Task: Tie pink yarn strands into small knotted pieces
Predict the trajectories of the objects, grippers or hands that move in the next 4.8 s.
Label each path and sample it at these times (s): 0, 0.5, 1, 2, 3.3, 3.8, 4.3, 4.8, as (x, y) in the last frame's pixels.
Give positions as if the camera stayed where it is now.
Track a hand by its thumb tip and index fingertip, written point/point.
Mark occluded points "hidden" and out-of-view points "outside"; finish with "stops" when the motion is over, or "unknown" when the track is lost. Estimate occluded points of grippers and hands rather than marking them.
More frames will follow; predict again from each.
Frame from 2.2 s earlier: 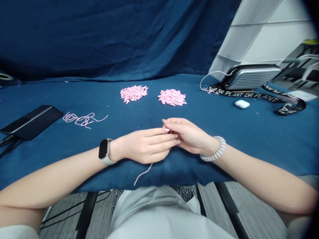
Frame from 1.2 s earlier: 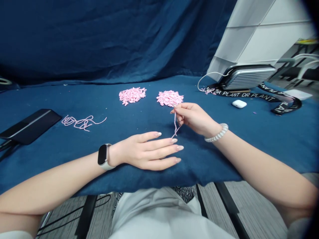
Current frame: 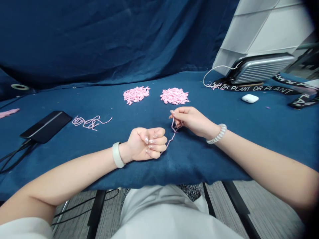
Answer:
single pink yarn strand: (173, 135) (174, 133) (175, 135) (167, 143) (148, 114) (138, 114) (150, 133) (156, 137)
left hand: (147, 142)/(151, 136) (149, 139)/(151, 135) (152, 138)/(152, 136) (163, 129)/(162, 136) (128, 87)/(129, 90) (109, 73)/(114, 75) (155, 111)/(155, 114) (163, 119)/(160, 123)
right hand: (169, 112)/(172, 120) (172, 110)/(170, 111) (170, 115)/(165, 112) (164, 126)/(164, 137) (180, 109)/(182, 114) (181, 115)/(182, 118) (167, 124)/(166, 125) (166, 124)/(163, 121)

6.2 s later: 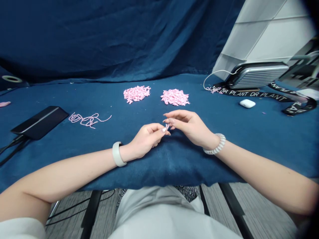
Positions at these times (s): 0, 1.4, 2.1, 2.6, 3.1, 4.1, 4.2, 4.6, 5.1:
single pink yarn strand: (167, 127) (168, 130) (168, 128) (166, 127) (173, 121) (165, 123) (162, 127) (162, 127) (156, 122)
left hand: (167, 129)/(168, 135) (168, 131)/(166, 138) (167, 131)/(166, 137) (167, 129)/(168, 135) (167, 134)/(169, 137) (165, 128)/(166, 121) (162, 122)/(163, 116) (160, 119)/(161, 116) (151, 106)/(148, 108)
right hand: (168, 122)/(164, 117) (168, 126)/(170, 128) (170, 122)/(164, 122) (167, 126)/(168, 128) (177, 108)/(179, 112) (167, 123)/(168, 127) stops

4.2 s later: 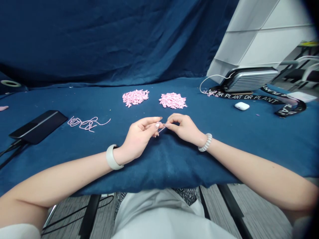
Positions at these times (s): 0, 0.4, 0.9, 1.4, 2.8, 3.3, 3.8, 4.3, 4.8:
single pink yarn strand: (161, 130) (161, 130) (154, 126) (158, 133) (159, 140) (160, 139) (163, 133) stops
left hand: (160, 125)/(162, 119) (159, 122)/(159, 119) (150, 110)/(147, 111) (159, 122)/(153, 120) (164, 124)/(161, 130) (166, 129)/(165, 134) (168, 135)/(163, 140) stops
right hand: (165, 125)/(167, 129) (167, 122)/(169, 126) (166, 124)/(169, 128) (169, 121)/(170, 124) (166, 124)/(166, 127) (165, 126)/(164, 128) (162, 133)/(161, 131) (163, 135)/(156, 135) (163, 134)/(164, 135)

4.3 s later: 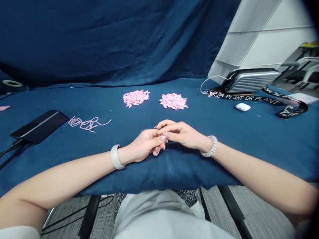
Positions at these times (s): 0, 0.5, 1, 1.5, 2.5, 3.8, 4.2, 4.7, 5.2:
single pink yarn strand: (165, 135) (164, 135) (165, 134) (165, 133) (166, 134) (167, 128) (167, 138) (165, 134) (166, 140)
left hand: (168, 137)/(164, 144) (168, 136)/(164, 142) (169, 134)/(166, 140) (169, 136)/(166, 140) (169, 136)/(167, 139) (164, 136)/(163, 140) (168, 150)/(163, 147) (169, 153)/(163, 149) (168, 147)/(166, 148)
right hand: (164, 137)/(157, 136) (164, 136)/(164, 136) (163, 131)/(167, 134) (167, 128)/(164, 130) (164, 131)/(166, 133) (171, 118)/(172, 123) (165, 125)/(167, 130) (162, 129)/(164, 133) (163, 128)/(165, 133)

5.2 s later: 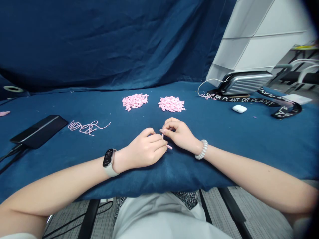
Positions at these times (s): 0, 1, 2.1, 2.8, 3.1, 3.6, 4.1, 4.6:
single pink yarn strand: (165, 142) (164, 140) (164, 140) (164, 140) (163, 140) (165, 138) (162, 129) (161, 134)
left hand: (166, 149)/(164, 150) (164, 145)/(162, 146) (164, 146)/(161, 147) (163, 145)/(161, 147) (163, 145)/(161, 146) (164, 143)/(165, 145) (162, 129)/(160, 126) (162, 145)/(162, 148)

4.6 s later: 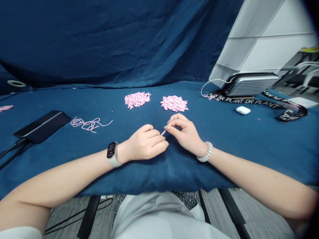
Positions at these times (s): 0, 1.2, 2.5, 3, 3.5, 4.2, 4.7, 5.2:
single pink yarn strand: (163, 133) (164, 129) (168, 122) (163, 139) (162, 139) (157, 133) (164, 133) (164, 135)
left hand: (164, 144)/(164, 147) (167, 133)/(160, 132) (162, 126)/(159, 126) (169, 133)/(168, 137) (168, 134)/(167, 139) (156, 123)/(158, 126) (166, 135)/(167, 138) (166, 136)/(167, 143)
right hand: (165, 127)/(166, 130) (166, 127)/(166, 130) (175, 115)/(175, 120) (165, 127)/(165, 131) (165, 126)/(165, 132) (168, 127)/(174, 132) (165, 129)/(160, 127) (164, 133)/(162, 134)

